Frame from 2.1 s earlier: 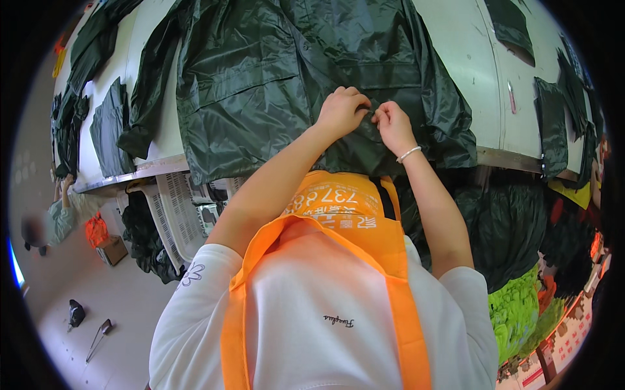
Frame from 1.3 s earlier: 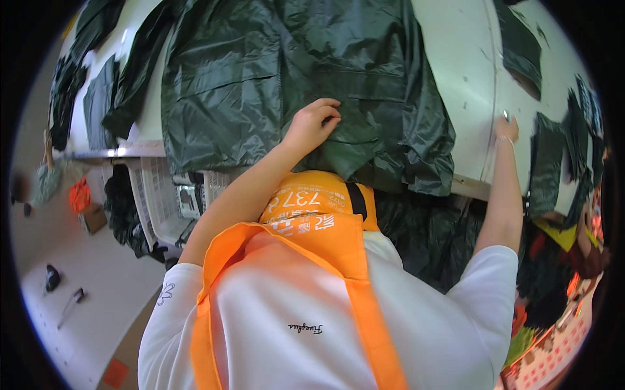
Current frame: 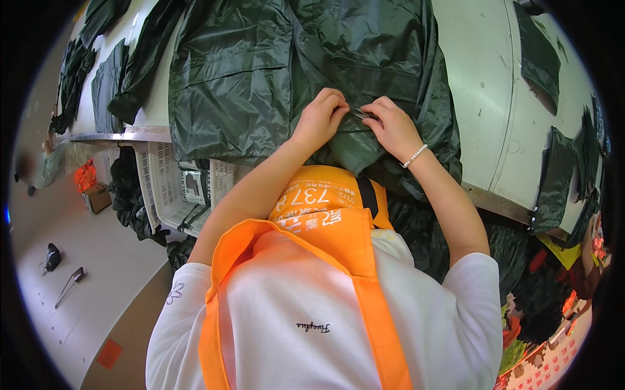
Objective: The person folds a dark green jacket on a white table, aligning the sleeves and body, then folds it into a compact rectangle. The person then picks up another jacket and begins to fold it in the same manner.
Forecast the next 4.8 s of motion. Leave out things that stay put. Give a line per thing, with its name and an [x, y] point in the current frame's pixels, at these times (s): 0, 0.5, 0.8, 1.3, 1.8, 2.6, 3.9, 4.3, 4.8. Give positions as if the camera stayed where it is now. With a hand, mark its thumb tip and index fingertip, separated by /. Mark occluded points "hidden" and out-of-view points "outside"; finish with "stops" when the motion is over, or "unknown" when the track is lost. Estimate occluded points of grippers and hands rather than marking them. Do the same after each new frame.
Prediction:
small thread snips: [365, 115] [379, 112] [385, 128] [380, 129] [379, 131] [419, 119] [360, 166] [363, 142] [330, 149]
left hand: [345, 110]/[342, 107] [347, 111]/[344, 108] [350, 110]/[347, 107] [350, 108]/[347, 105] [347, 108]/[345, 104] [310, 134]/[307, 126] [348, 105]/[345, 98] [317, 105]/[314, 101] [305, 112]/[301, 109]
right hand: [366, 120]/[365, 112] [374, 117]/[373, 109] [380, 131]/[378, 123] [377, 134]/[374, 125] [376, 133]/[373, 125] [404, 111]/[403, 112] [361, 162]/[366, 154] [355, 138]/[363, 132] [322, 153]/[333, 148]

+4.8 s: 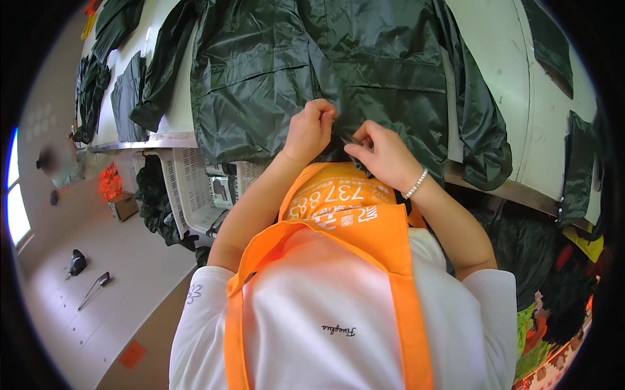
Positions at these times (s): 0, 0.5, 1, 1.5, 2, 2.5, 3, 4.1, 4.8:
small thread snips: [357, 143] [345, 143] [347, 144] [370, 162] [355, 170] [408, 136] [434, 134] [418, 148] [417, 148]
left hand: [330, 110]/[325, 106] [322, 113]/[318, 111] [323, 111]/[319, 109] [242, 172]/[238, 172] [327, 167]/[328, 169] [374, 127]/[371, 115] [385, 109]/[380, 103] [382, 122]/[368, 97] [380, 151]/[379, 137]
right hand: [350, 148]/[361, 144] [336, 147]/[350, 145] [336, 148]/[347, 147] [349, 181]/[355, 157] [345, 174]/[349, 169] [391, 129]/[392, 126] [408, 104]/[418, 98] [408, 127]/[414, 121] [396, 130]/[397, 111]

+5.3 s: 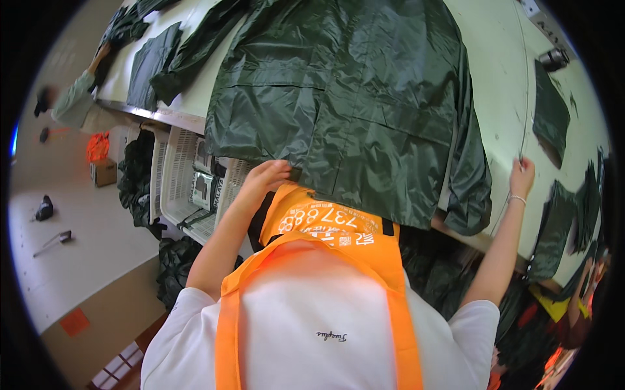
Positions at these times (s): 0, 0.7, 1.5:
dark green jacket: [347, 83] [330, 78] [257, 73]
small thread snips: [520, 162] [525, 192] [525, 192]
left hand: [280, 163]/[287, 165] [293, 155]/[297, 174] [175, 86]/[191, 89]
right hand: [517, 160]/[523, 159] [312, 149]/[314, 138] [441, 146]/[444, 153]

